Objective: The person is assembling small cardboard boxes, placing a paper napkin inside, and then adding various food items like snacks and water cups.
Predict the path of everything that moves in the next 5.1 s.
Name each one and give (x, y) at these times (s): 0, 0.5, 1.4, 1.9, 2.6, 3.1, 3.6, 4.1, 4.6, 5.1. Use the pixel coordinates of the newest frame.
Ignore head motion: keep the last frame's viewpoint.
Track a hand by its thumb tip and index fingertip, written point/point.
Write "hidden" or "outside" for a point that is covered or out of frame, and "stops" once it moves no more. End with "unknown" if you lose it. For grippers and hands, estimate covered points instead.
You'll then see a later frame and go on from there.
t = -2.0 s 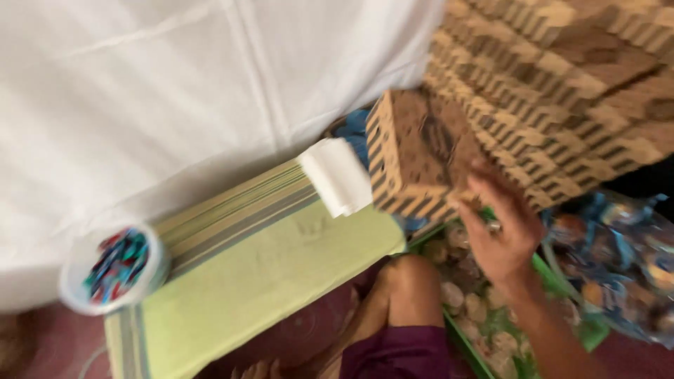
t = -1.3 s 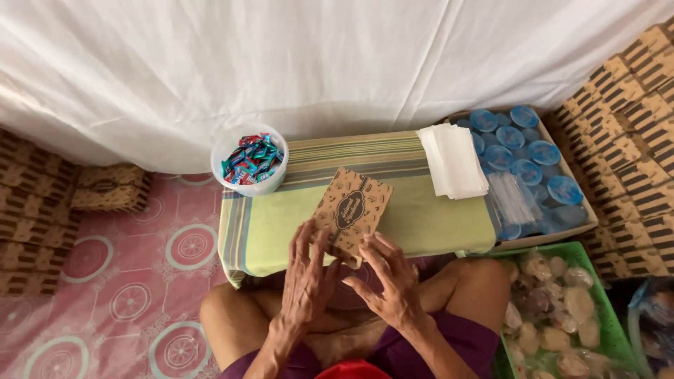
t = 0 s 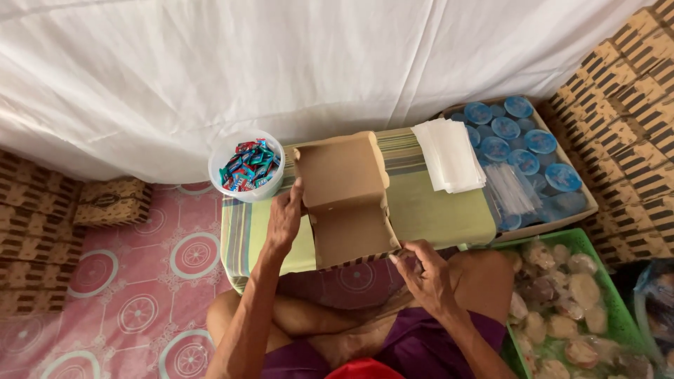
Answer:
left hand: (299, 180)/(304, 210) (302, 171)/(301, 175) (303, 140)/(299, 149) (298, 138)/(302, 142) (292, 148)/(300, 146) (287, 148)/(293, 154) (302, 149)/(290, 145) (298, 146)/(294, 146) stops
right hand: (392, 257)/(400, 245) (397, 209)/(405, 198) (381, 167)/(387, 157) (383, 170)/(388, 162) (320, 139)/(319, 136) (312, 139)/(315, 137) (312, 138)/(316, 138) (311, 136)/(303, 134) (310, 136)/(304, 138) (309, 152)/(307, 147)

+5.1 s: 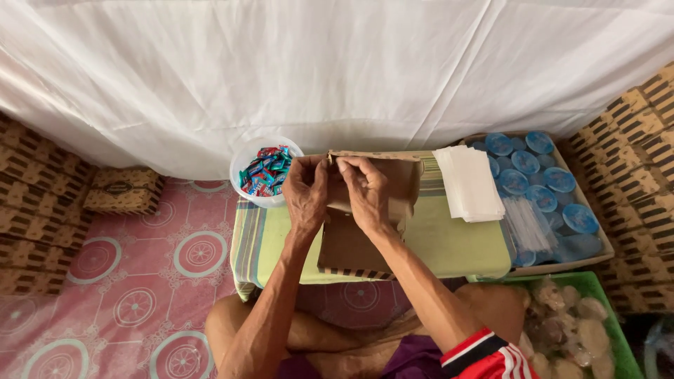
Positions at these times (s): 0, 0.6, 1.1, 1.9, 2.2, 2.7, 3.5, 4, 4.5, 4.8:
patterned cardboard box: (366, 216) (365, 213) (366, 213) (365, 214) (366, 215) (364, 215) (366, 215) (362, 217) (374, 215) (385, 212)
right hand: (340, 167)/(338, 162) (332, 160)/(331, 163) (338, 162)/(332, 167) (339, 163)/(336, 168) (338, 164)/(333, 168) (334, 164)/(330, 166) (335, 163)/(330, 163) (376, 198)/(372, 186) (413, 166)/(410, 168) (437, 168)/(436, 165)

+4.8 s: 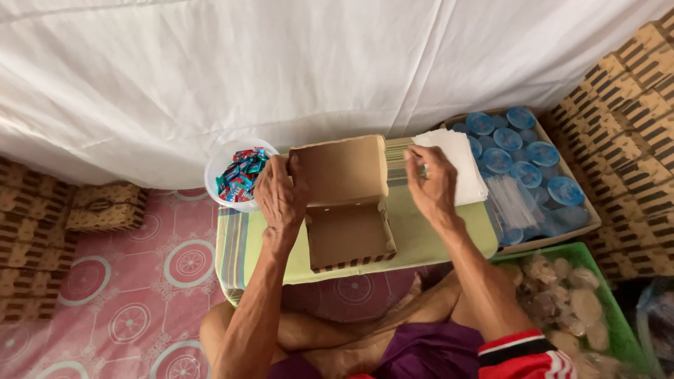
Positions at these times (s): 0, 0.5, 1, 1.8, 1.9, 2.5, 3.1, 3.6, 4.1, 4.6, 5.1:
white paper napkin: (459, 163) (452, 162) (454, 166) (483, 139) (470, 137) (330, 216) (326, 226) (336, 233) (345, 223) stops
left hand: (294, 157)/(291, 169) (300, 169)/(297, 176) (281, 210)/(281, 213) (267, 219)/(273, 220) (284, 216)/(291, 219) (315, 241)/(349, 219) (293, 242)/(311, 225) (306, 249)/(319, 233) (314, 216)/(312, 220) (319, 222)/(315, 210) (315, 224)/(314, 192)
right hand: (409, 153)/(409, 150) (440, 184)/(451, 181) (454, 182)/(459, 181) (502, 142)/(507, 149) (497, 142)/(502, 149) (360, 249)/(364, 244) (411, 259)/(403, 245) (383, 247)/(384, 236) (371, 214)/(375, 211) (370, 221)/(370, 192) (373, 212)/(368, 184)

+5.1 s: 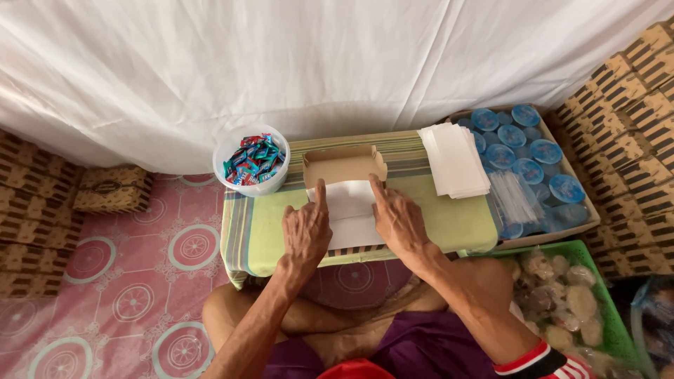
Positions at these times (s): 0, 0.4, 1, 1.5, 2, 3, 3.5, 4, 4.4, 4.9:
left hand: (319, 214)/(319, 182) (315, 218)/(320, 185) (350, 238)/(343, 224) (343, 247)/(334, 249) (356, 245)/(348, 242) (349, 242)/(347, 235) (340, 233)/(332, 223) (338, 232)/(334, 234) (328, 208)/(330, 217) (307, 212)/(314, 199)
right hand: (377, 204)/(372, 176) (377, 208)/(370, 179) (362, 244)/(366, 234) (368, 246)/(367, 241) (374, 228)/(359, 221) (366, 210)/(352, 210) (376, 221)/(379, 214) (378, 223)/(379, 215) (355, 238)/(357, 228) (348, 263)/(346, 238)

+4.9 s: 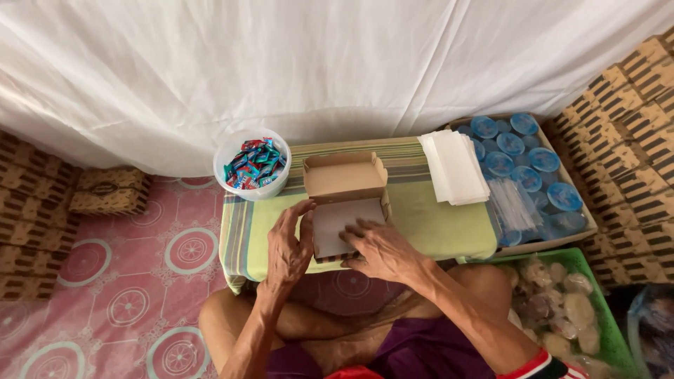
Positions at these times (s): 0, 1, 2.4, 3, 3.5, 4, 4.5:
right hand: (348, 265)/(346, 240) (496, 211)/(501, 196) (537, 214)/(541, 204) (541, 209)/(540, 202) (549, 193)/(554, 191) (513, 205)/(526, 218) (537, 233)/(530, 213)

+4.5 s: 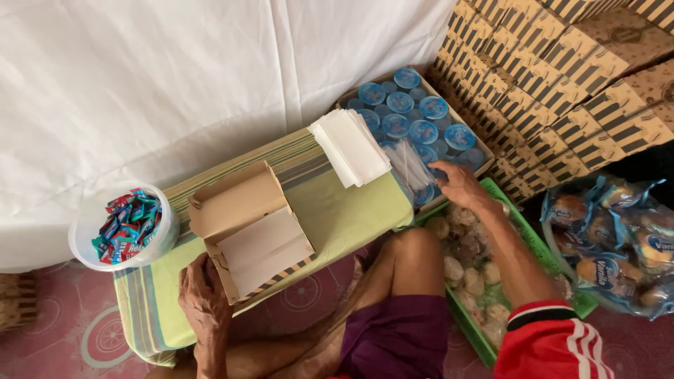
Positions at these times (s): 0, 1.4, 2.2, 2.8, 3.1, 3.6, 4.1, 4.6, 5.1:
water cup with blue lid: (467, 162) (455, 166) (451, 158) (381, 191) (335, 266) (282, 297) (254, 265) (276, 233) (279, 236)
left hand: (212, 265)/(210, 258) (209, 268)/(207, 261) (206, 268)/(205, 261) (168, 277)/(174, 264) (242, 284)/(256, 269) (238, 287)/(274, 274) (252, 254)/(238, 227) (278, 221)/(257, 219) (281, 224)/(267, 227)
right hand: (443, 182)/(432, 167) (452, 178)/(447, 161) (449, 169)/(443, 153) (424, 185)/(411, 163) (360, 229)/(337, 209) (319, 241)/(295, 224) (294, 216)/(276, 205) (299, 268)/(295, 230) (301, 261)/(296, 231)

